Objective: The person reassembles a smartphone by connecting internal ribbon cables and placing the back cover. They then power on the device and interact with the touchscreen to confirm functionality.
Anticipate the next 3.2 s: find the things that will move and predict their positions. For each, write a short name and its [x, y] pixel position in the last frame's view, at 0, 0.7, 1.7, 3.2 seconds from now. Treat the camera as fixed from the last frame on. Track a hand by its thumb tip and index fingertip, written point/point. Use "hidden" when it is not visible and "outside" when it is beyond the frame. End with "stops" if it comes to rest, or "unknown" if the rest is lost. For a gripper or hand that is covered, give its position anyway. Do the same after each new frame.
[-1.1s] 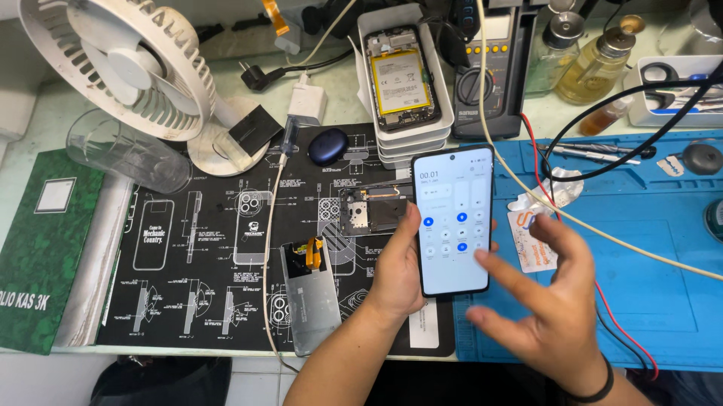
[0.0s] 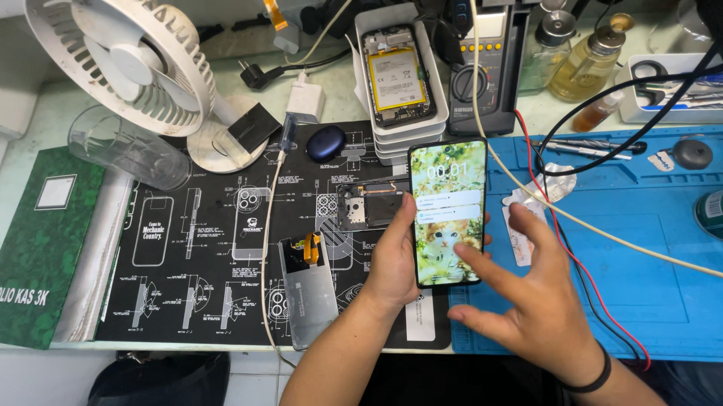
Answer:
right hand: [450, 309]/[458, 251] [466, 345]/[464, 286] [435, 308]/[454, 253] [459, 314]/[476, 278]

